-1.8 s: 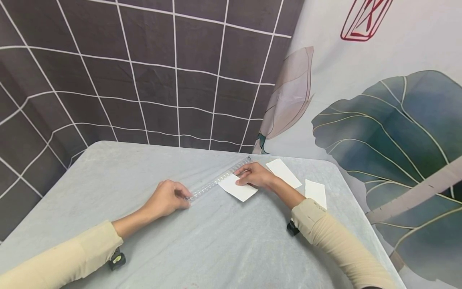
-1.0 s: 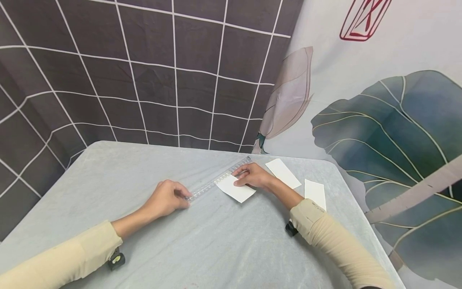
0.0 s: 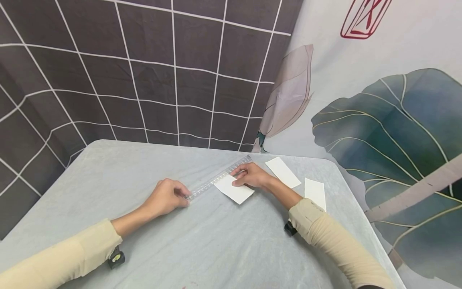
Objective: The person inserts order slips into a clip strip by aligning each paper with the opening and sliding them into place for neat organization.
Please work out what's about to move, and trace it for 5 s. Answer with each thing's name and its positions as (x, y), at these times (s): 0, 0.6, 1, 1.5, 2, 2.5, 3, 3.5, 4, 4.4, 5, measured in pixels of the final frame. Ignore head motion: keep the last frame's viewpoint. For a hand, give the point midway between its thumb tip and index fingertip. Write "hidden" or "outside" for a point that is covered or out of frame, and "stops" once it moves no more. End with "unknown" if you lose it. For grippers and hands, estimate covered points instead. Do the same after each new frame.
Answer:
white paper slip: (234, 189) (231, 190) (230, 191) (228, 192) (228, 193) (226, 195) (225, 195) (224, 195) stops
right hand: (235, 181) (232, 182) (231, 183) (230, 184) (229, 185) (227, 186) (227, 186) stops

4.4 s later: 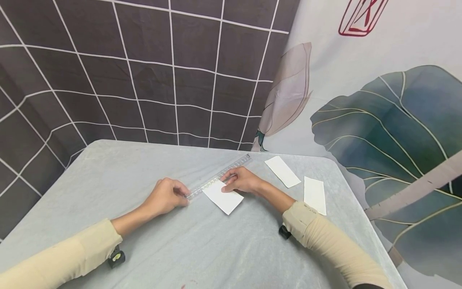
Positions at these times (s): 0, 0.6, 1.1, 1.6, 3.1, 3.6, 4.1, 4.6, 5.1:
white paper slip: (222, 196) (221, 197) (221, 198) (219, 198) (217, 200) (216, 201) stops
right hand: (224, 187) (224, 188) (223, 189) (222, 189) (220, 191) (218, 191) stops

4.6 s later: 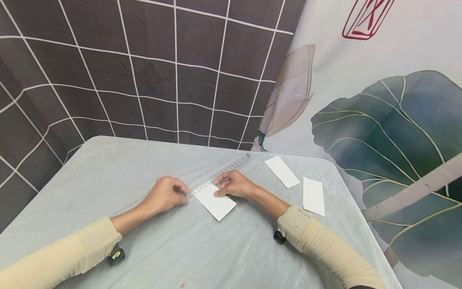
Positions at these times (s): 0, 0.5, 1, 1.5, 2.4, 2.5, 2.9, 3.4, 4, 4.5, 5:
right hand: (217, 191) (216, 192) (216, 193) (218, 192) (223, 190) (223, 189) (226, 189) (228, 188) (230, 189) stops

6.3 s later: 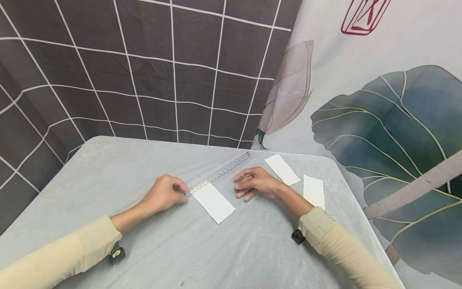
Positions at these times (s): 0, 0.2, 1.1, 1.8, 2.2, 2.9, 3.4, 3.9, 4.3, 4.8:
right hand: (238, 185) (238, 185) (241, 183) (245, 181) (247, 179) (250, 179) (257, 177) (268, 173) (276, 172) (286, 172)

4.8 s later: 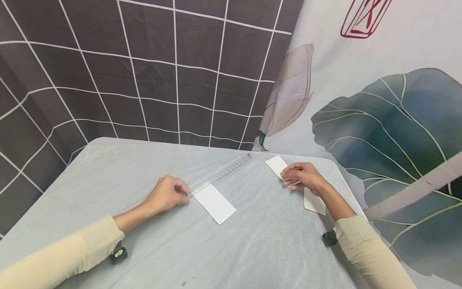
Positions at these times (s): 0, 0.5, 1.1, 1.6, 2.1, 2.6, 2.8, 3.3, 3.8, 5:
right hand: (286, 174) (295, 176) (306, 179) (313, 183) (318, 185) (321, 186) (322, 187) (326, 189) stops

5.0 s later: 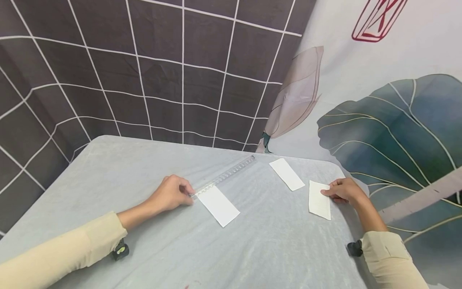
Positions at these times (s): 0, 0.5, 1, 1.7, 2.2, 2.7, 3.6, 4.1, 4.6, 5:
white paper slip: (320, 200) (320, 199) (319, 198) (322, 196) (320, 195) (321, 196) (322, 192) (322, 188) (320, 184) (314, 181)
right hand: (332, 193) (331, 192) (333, 190) (332, 185) (330, 183) (331, 187) (330, 183) (329, 179) (328, 175) (321, 172)

